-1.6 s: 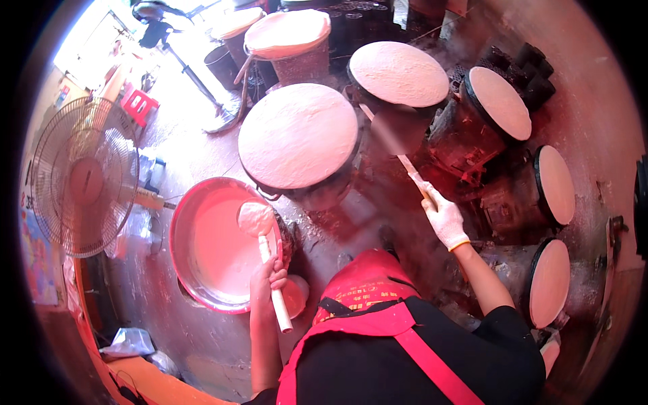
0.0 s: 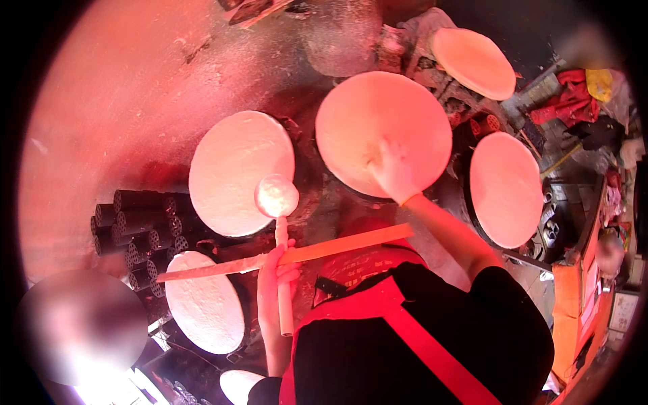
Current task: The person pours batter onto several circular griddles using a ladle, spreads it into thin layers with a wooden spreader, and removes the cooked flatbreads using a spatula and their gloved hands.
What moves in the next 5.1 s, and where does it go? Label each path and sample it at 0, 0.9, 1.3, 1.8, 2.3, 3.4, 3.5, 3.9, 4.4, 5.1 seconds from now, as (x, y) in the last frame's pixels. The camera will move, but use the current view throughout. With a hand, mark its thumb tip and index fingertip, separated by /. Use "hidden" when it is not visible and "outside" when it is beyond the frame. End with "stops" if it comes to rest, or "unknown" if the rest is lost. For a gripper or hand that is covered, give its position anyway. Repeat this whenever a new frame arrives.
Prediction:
long-handled ladle: (281, 243) (253, 182) (265, 204) (319, 268) (334, 226) (366, 200) (368, 198) (369, 193) (348, 207) (408, 293)
long flat wooden spreader: (289, 257) (268, 199) (278, 218) (334, 274) (349, 239) (387, 224) (386, 222) (384, 221) (362, 226) (429, 293)
thin round flatbread: (383, 133) (382, 133) (377, 137) (364, 125) (487, 50) (464, 62) (464, 62) (464, 62) (464, 62) hidden
thin round flatbread: (505, 189) (505, 189) (505, 189) (505, 189) (505, 189) (505, 189) (529, 174) (546, 173) (572, 105) (476, 61)
left hand: (278, 246)/(288, 240) (243, 188)/(262, 182) (258, 209)/(273, 201) (314, 281)/(322, 265) (327, 233)/(342, 221) (359, 209)/(371, 193) (358, 209)/(370, 193) (356, 206)/(373, 199) (339, 211)/(358, 205) (402, 312)/(415, 289)
right hand: (366, 160)/(380, 137) (364, 128)/(367, 115) (401, 76)/(397, 64) (389, 63)/(386, 64) (528, 14)/(525, 11) (517, 145)/(513, 140) (515, 151)/(512, 146) (536, 151)/(533, 150) (579, 59)/(579, 49) (447, 77)/(450, 66)

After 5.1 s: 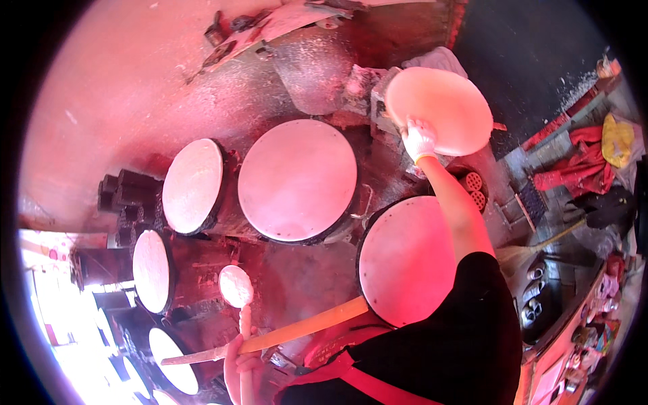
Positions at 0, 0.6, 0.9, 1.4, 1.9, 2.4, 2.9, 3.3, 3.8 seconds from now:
long-handled ladle: (245, 329) outside outside outside outside outside outside (397, 389) (449, 277)
long flat wooden spreader: (268, 339) outside outside outside outside outside (359, 380) (421, 362) (484, 290)
left hand: (235, 341)/(251, 329) outside outside outside outside outside outside (406, 393)/(402, 382) (448, 291)/(443, 285)
right hand: (399, 129)/(406, 115) outside outside outside outside outside (401, 385)/(392, 376) (481, 358)/(477, 349) (484, 318)/(488, 303)

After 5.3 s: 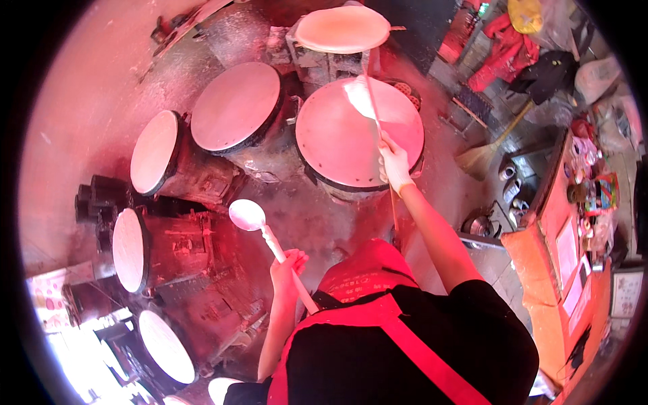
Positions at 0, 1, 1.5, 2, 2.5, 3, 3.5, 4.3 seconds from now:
long-handled ladle: (275, 248) (298, 270) (317, 292) (299, 264) (267, 297) (263, 316) (278, 292) (331, 273)
long flat wooden spreader: (381, 137) (402, 142) (401, 125) (413, 156) (344, 193) (333, 197) (356, 200) (420, 149)
left hand: (294, 252)/(295, 252) (317, 262)/(318, 262) (336, 282)/(338, 290) (318, 264)/(317, 266) (287, 306)/(280, 293) (281, 325)/(273, 311) (298, 300)/(297, 294) (355, 276)/(349, 270)
right hand: (383, 146)/(381, 136) (417, 147)/(406, 139) (411, 127)/(399, 124) (432, 170)/(420, 162) (346, 203)/(339, 196) (333, 204)/(337, 191) (362, 212)/(358, 201) (434, 159)/(423, 153)

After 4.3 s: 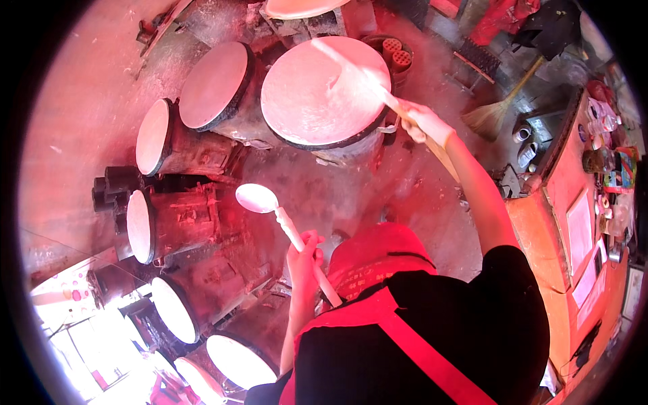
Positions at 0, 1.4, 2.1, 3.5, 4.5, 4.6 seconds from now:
long-handled ladle: (290, 233) (312, 145) (256, 200) (194, 57) (168, 164) (169, 166)
long flat wooden spreader: (389, 101) (393, 117) (336, 157) (233, 88) (239, 93) (234, 94)
left hand: (313, 237)/(311, 230) (322, 146)/(322, 150) (255, 200)/(265, 201) (195, 70)/(192, 66) (172, 163)/(172, 171) (174, 166)/(175, 173)
right hand: (404, 110)/(393, 105) (402, 145)/(398, 135) (372, 182)/(373, 166) (230, 99)/(239, 85) stops

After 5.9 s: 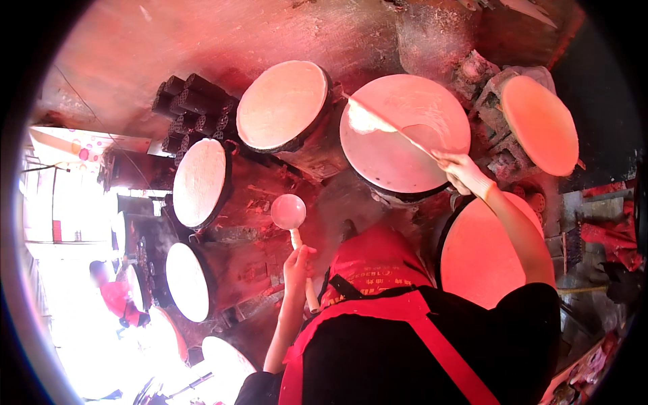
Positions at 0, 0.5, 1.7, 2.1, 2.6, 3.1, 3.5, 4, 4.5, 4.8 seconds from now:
long-handled ladle: (298, 245) (292, 253) (231, 250) (245, 241) (272, 240) (303, 238) (312, 245) (312, 231) (318, 231) (338, 194)
long flat wooden spreader: (420, 147) (420, 179) (347, 151) (373, 195) (396, 214) (399, 209) (453, 177) (414, 178) (431, 190) (413, 205)
left hand: (304, 246)/(312, 252) (300, 256)/(309, 262) (237, 258)/(241, 263) (251, 250)/(255, 255) (278, 247)/(284, 253) (310, 246)/(316, 253) (317, 250)/(328, 249) (312, 240)/(319, 242) (322, 243)/(325, 243) (344, 199)/(341, 204)
right hand: (446, 162)/(438, 154) (450, 196)/(440, 183) (342, 155)/(345, 148) (372, 198)/(379, 189) (394, 222)/(398, 210) (402, 233)/(402, 219) (456, 182)/(457, 171) (411, 190)/(414, 181) (428, 192)/(432, 182) (414, 234)/(422, 221)

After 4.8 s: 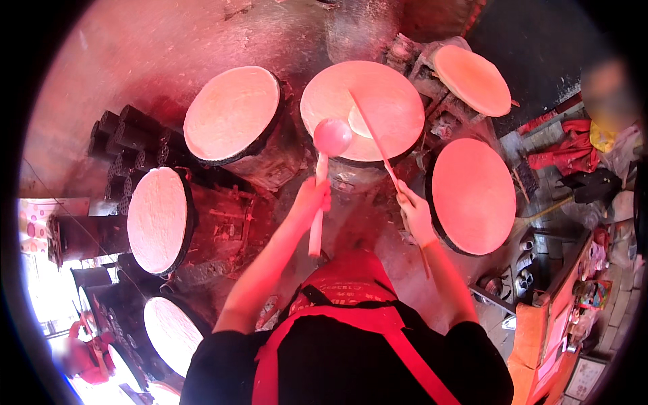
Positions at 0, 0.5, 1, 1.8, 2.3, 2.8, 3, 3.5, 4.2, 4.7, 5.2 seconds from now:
long-handled ladle: (322, 177) (332, 152) (283, 237) (192, 245) (175, 229) (172, 209) (178, 222) (194, 234) (257, 195) (292, 234) (330, 374)
long flat wooden spreader: (390, 172) (394, 174) (420, 167) (194, 129) (241, 63) (239, 59) (231, 63) outside (469, 37) (437, 85) (263, 277)
thin round flatbread: (231, 112) (231, 112) (231, 112) (231, 112) (243, 121) (228, 114) (230, 115) (244, 87) (489, 27) (479, 71) (461, 102)
left hand: (330, 180)/(328, 187) (340, 145)/(344, 151) (290, 236)/(292, 239) (195, 246)/(199, 239) (177, 231)/(181, 223) (174, 214)/(178, 204) (179, 223)/(183, 214) (197, 235)/(201, 230) (253, 203)/(265, 197) (286, 246)/(296, 234) (332, 375)/(329, 367)
right hand: (401, 197)/(402, 185) (398, 179)/(397, 168) (421, 188)/(425, 176) (221, 131)/(232, 128) (262, 65)/(268, 68) (251, 68)/(254, 71) (248, 69)/(254, 71) (305, 17)/(303, 21) (498, 45)/(497, 42) (456, 100)/(462, 94) (312, 260)/(314, 247)

